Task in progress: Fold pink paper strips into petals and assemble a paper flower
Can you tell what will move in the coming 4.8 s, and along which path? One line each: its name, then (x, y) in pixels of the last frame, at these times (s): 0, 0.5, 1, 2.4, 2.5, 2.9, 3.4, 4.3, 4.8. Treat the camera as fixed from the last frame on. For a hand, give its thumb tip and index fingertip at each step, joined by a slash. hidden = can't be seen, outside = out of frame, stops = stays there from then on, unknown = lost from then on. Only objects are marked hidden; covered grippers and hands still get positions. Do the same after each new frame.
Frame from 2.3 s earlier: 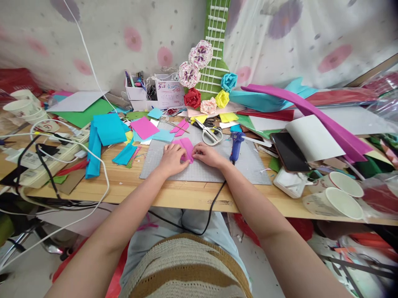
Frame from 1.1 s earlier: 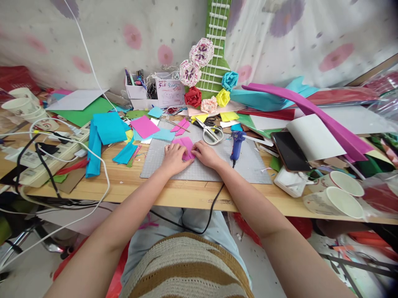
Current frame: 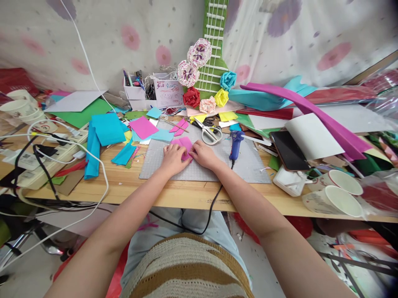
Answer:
pink paper folded into a petal strip: (184, 147) (184, 146) (186, 147) (185, 151) (185, 152) (188, 140) (183, 143) stops
left hand: (191, 158)/(185, 157) (191, 159)/(188, 155) (192, 161)/(188, 154) (182, 144)/(182, 135) (182, 146)/(182, 138) (181, 138)/(180, 132) (182, 150)/(178, 142) (181, 157)/(182, 155) (182, 157)/(182, 155)
right hand: (189, 153)/(191, 153) (191, 152)/(191, 149) (193, 153)/(194, 144) (204, 154)/(196, 152) (205, 153)/(197, 152) (210, 149)/(204, 143) (192, 152)/(184, 147) (188, 152)/(190, 153) (188, 152)/(191, 153)

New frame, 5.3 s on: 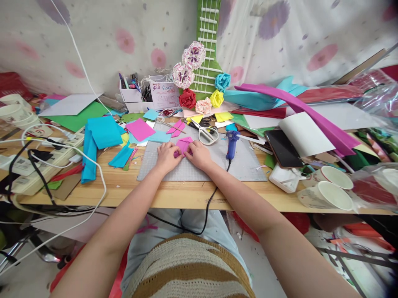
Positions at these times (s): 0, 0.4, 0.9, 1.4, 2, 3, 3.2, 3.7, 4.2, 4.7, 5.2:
left hand: (183, 155)/(180, 154) (184, 155)/(182, 152) (183, 156)/(183, 153) (171, 155)/(176, 150) (179, 158)/(180, 159) (178, 154)/(178, 149) (178, 155)/(179, 153) (178, 155)/(181, 154) (182, 158)/(181, 155) stops
right hand: (185, 152)/(188, 153) (186, 152)/(187, 146) (193, 151)/(192, 142) (191, 156)/(185, 156) (187, 157)/(186, 156) (182, 160)/(186, 158) (182, 159)/(186, 158) (183, 159)/(186, 158) (185, 157)/(186, 158) (183, 160)/(186, 158) (183, 160)/(186, 157)

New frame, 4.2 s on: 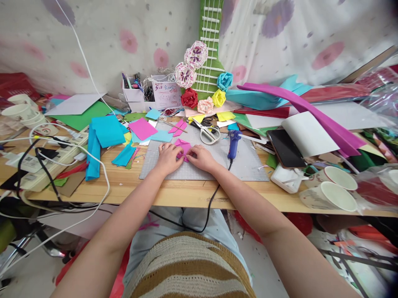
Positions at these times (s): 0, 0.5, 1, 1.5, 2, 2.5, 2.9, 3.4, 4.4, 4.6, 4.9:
left hand: (183, 157)/(183, 154) (181, 156)/(182, 154) (183, 157)/(182, 154) (167, 154)/(175, 150) (176, 152)/(179, 150) (171, 152)/(176, 143) (175, 154)/(179, 151) (179, 154)/(180, 147) (183, 153)/(180, 151) (184, 153)/(181, 151) (178, 152)/(177, 148)
right hand: (187, 156)/(188, 157) (185, 159)/(188, 157) (185, 160)/(187, 156) (185, 160)/(188, 157) (183, 162)/(186, 158) (192, 154)/(189, 155) (192, 154)/(189, 153) (190, 153)/(189, 153) (189, 153)/(188, 154) (187, 152)/(188, 151) (191, 152)/(188, 143)

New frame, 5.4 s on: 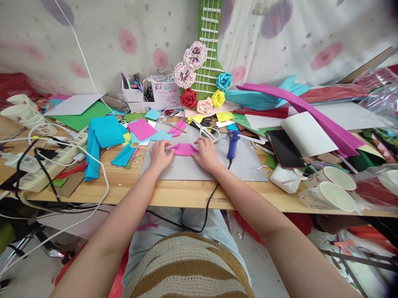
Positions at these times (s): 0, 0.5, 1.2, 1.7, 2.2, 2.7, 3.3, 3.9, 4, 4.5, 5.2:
left hand: (171, 150)/(170, 145) (177, 148)/(173, 146) (189, 147)/(189, 143) (184, 144)/(184, 136) (185, 145)/(194, 139) (175, 156)/(178, 152) (178, 155)/(178, 149) (179, 150)/(176, 146) (180, 151)/(177, 146) (180, 150)/(181, 151) (177, 151)/(179, 147)
right hand: (193, 153)/(193, 144) (192, 153)/(192, 150) (193, 152)/(193, 144) (193, 148)/(194, 143) (193, 154)/(191, 155) (193, 154)/(191, 154) (194, 154)/(192, 154) (191, 151)/(192, 147) (192, 151)/(192, 147) (191, 151)/(190, 148) (194, 152)/(192, 141)

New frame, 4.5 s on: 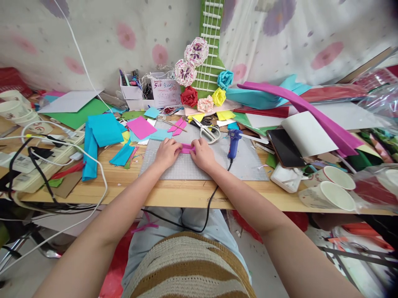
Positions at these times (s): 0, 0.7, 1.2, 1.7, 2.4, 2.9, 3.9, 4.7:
left hand: (180, 149)/(182, 150) (177, 150)/(179, 147) (174, 151)/(181, 145) (175, 152)/(181, 147) (183, 150)/(183, 147) (180, 146)/(181, 143) (191, 162)/(189, 148) (183, 163)/(182, 149)
right hand: (192, 150)/(191, 147) (194, 151)/(192, 140) (194, 151)/(188, 150) (189, 152)/(188, 151) (188, 150)/(188, 151) (191, 146)/(189, 146) (195, 146)/(193, 143) (195, 162)/(198, 149)

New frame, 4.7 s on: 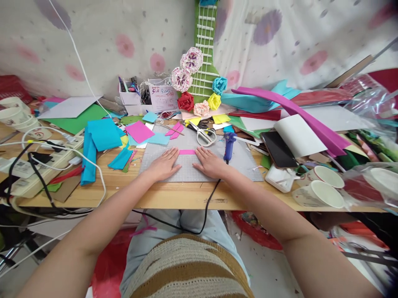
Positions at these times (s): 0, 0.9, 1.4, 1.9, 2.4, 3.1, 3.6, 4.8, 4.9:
pink paper folded into a petal strip: (187, 152) (182, 152) (186, 152) (185, 145) (186, 140) stops
pink paper sheet: (139, 132) (139, 132) (139, 132) (139, 132) (139, 132) (140, 131) (177, 147) (180, 154) (180, 154)
left hand: (180, 166)/(180, 152) (177, 168)/(175, 153) (177, 148)/(178, 144) (187, 147)/(184, 146) (173, 135)/(172, 131) (143, 137)/(141, 138) (178, 148)/(178, 148) (171, 153)/(169, 149) (171, 153)/(168, 148)
right hand: (192, 165)/(195, 151) (189, 165)/(190, 151) (195, 162)/(195, 147) (203, 154)/(197, 144) (204, 154)/(198, 147) (202, 154)/(196, 149) (198, 154)/(193, 145) (192, 152)/(192, 152) (191, 151)/(192, 150)

